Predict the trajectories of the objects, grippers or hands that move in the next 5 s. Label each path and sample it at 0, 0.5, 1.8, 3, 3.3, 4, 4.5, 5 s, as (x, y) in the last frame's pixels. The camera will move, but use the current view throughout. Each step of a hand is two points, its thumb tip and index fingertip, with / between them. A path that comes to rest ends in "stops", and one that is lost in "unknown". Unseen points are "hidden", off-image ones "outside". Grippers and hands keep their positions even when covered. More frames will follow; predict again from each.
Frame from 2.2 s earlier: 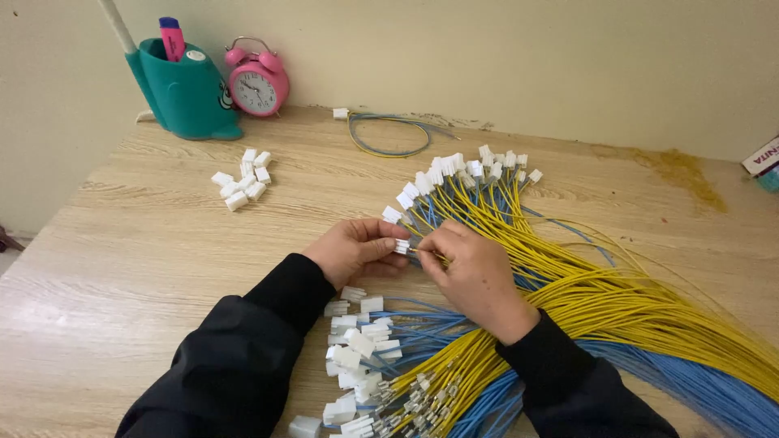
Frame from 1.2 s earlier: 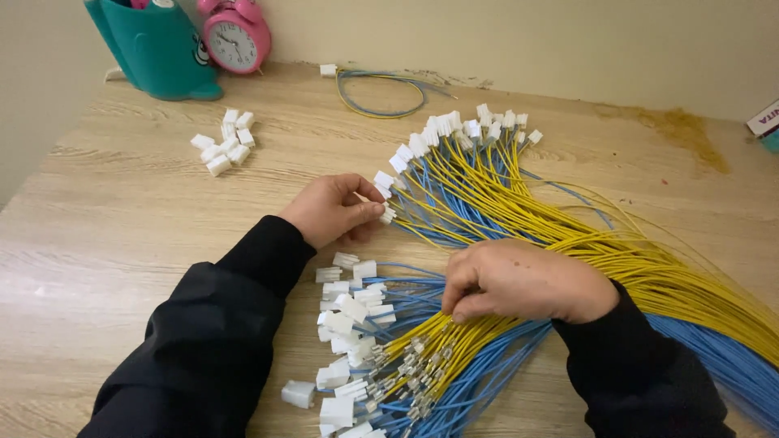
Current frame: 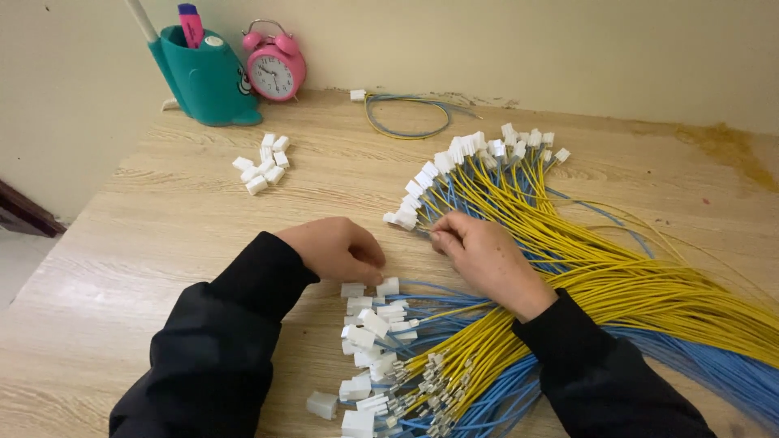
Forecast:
white connector with blue wire: (375, 275) (378, 273) hidden (407, 232) (409, 236) (411, 238) (419, 241) (421, 243)
left hand: (379, 276)/(383, 262) (370, 276)/(380, 266) (399, 284)/(402, 271) (405, 235)/(410, 216) (409, 238)/(412, 217) (412, 242)/(415, 222) (421, 247)/(421, 226) (424, 250)/(425, 228)
right hand: (438, 234)/(432, 237) (439, 238)/(430, 239) (440, 239)/(430, 242) (442, 248)/(443, 243) (443, 247)/(443, 246) (442, 247)/(443, 250) (442, 243)/(438, 247) (439, 244)/(435, 246)

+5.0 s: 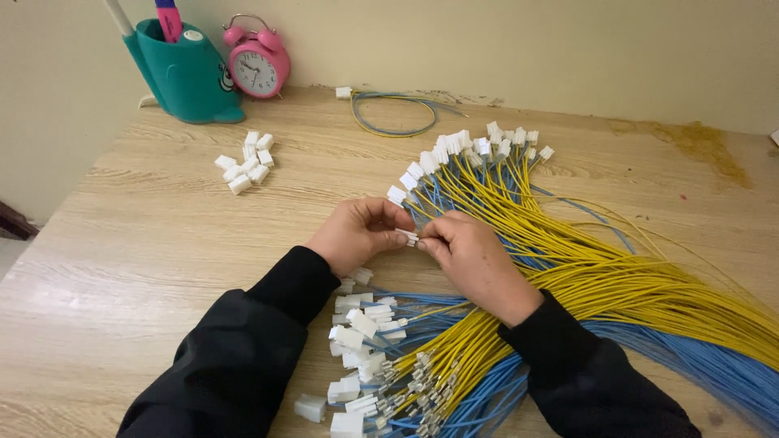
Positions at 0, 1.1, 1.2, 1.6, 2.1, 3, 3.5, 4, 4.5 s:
white connector with blue wire: (408, 238) (411, 216) (412, 208) stops
white connector with blue wire: hidden hidden (388, 216) (389, 218) (390, 213) (397, 226) (399, 226) (400, 225) (408, 233)
yellow wire with metal terminal: (420, 241) (428, 223) (429, 218) hidden hidden hidden hidden hidden hidden
yellow wire with metal terminal: hidden (409, 279) (414, 261) (429, 231) (422, 235) stops
left hand: (411, 245)/(412, 224) (406, 236)/(409, 216) (401, 226)/(403, 210) (380, 199)/(395, 204) (390, 210)/(395, 205) (393, 224)/(404, 216) (395, 223)/(402, 210) (396, 223)/(402, 212) (408, 231)/(413, 218)
right hand: (426, 239)/(421, 241) (411, 288)/(426, 290) (416, 273)/(429, 276) (436, 235)/(435, 239) (430, 241)/(433, 240) stops

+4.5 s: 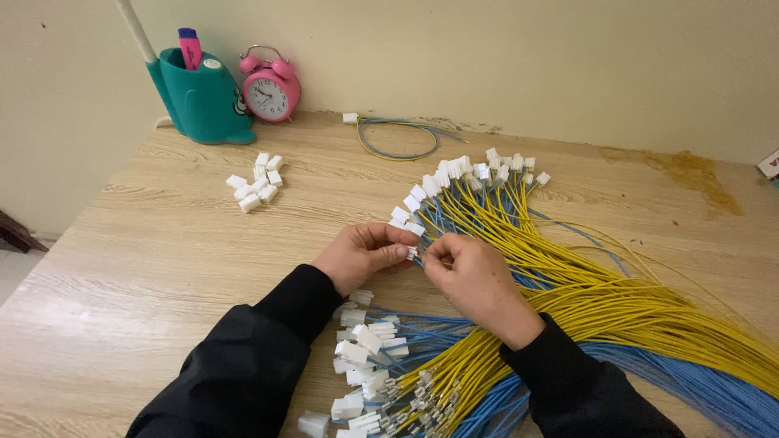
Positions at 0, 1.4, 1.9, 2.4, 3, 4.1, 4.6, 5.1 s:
white connector with blue wire: hidden hidden (378, 241) (393, 241) (393, 240) (398, 243) (398, 242) (406, 247)
yellow wire with metal terminal: hidden hidden hidden (434, 316) (436, 318) (419, 249) stops
left hand: (410, 251)/(415, 239) (408, 257)/(405, 242) (371, 211)/(388, 227) (381, 230)/(388, 229) (381, 230)/(387, 227) (392, 235)/(402, 233) (395, 237)/(404, 232) (402, 245)/(409, 236)
right hand: (428, 257)/(430, 262) (410, 310)/(422, 315) (428, 278)/(434, 285) (441, 315)/(442, 311) (441, 311)/(446, 317) (434, 251)/(430, 257) (431, 251)/(432, 258) (429, 256)/(432, 262)

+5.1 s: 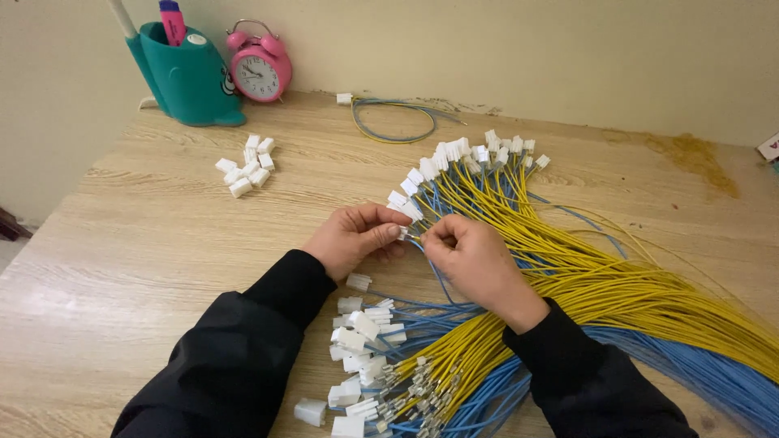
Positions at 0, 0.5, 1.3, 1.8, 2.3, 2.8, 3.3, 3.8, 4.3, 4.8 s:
white connector with blue wire: (403, 232) (410, 239) (398, 217) (396, 226) hidden hidden hidden hidden hidden hidden
white connector with blue wire: (358, 281) (358, 281) (360, 285) (366, 258) (394, 229) stops
yellow wire with metal terminal: hidden hidden hidden hidden hidden (444, 346) (427, 262) (415, 234) stops
left hand: (400, 230)/(406, 221) (409, 235)/(416, 228) (401, 226)/(398, 209) (382, 202)/(392, 219) (385, 221)/(388, 223) (387, 224)/(390, 223) (382, 217)/(390, 217) (386, 215)/(398, 213) stops
right hand: (427, 241)/(430, 248) (424, 240)/(422, 245) (412, 305)/(428, 305) (416, 287)/(429, 287) (449, 338)/(459, 329) (447, 352)/(459, 339) (447, 271)/(439, 279) (425, 241)/(423, 243) stops

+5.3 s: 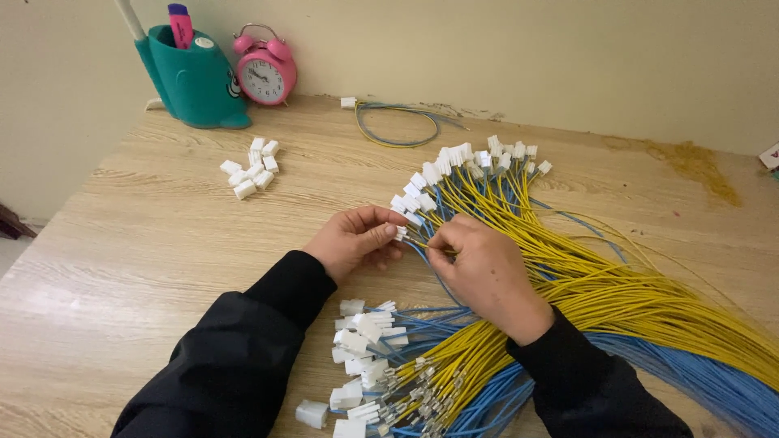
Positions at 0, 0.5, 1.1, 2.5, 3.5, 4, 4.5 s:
white connector with blue wire: (352, 307) (352, 307) (352, 307) (406, 244) (403, 242) (401, 234) (403, 234)
yellow wire with metal terminal: hidden hidden hidden (449, 346) (443, 281) (422, 232) (423, 237)
right hand: (430, 249)/(432, 254) (425, 244)/(424, 249) (421, 257)/(413, 251) (449, 349)/(459, 341) (451, 279)/(451, 293) (431, 237)/(425, 239) (437, 241)/(430, 248)

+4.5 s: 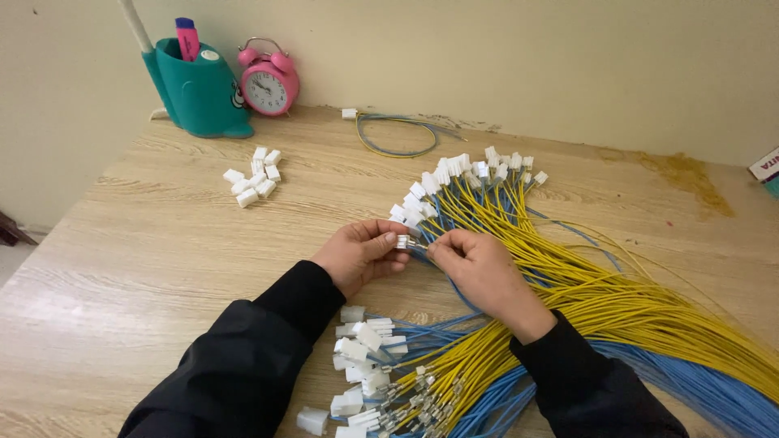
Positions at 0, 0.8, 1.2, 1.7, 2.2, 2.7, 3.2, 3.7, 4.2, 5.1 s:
white connector with blue wire: (352, 314) (352, 314) (352, 314) (352, 314) (352, 314) (354, 308) (390, 240) stops
yellow wire with metal terminal: hidden hidden hidden hidden hidden hidden hidden hidden (412, 358) (415, 244)
left hand: (397, 237)/(406, 233) (396, 237)/(405, 233) (397, 237)/(405, 232) (402, 242)/(408, 237) (404, 237)/(409, 231) (402, 234)/(397, 225) (394, 236)/(395, 226) (391, 226)/(390, 231) (391, 233)/(390, 226) (390, 239)/(399, 227)
right hand: (436, 250)/(429, 257) (431, 248)/(432, 255) (427, 251)/(430, 257) (422, 248)/(424, 258) (428, 252)/(424, 244) (416, 317)/(423, 317) (441, 270)/(443, 278) (438, 288)/(437, 286) (417, 357)/(428, 352) (427, 245)/(424, 245)

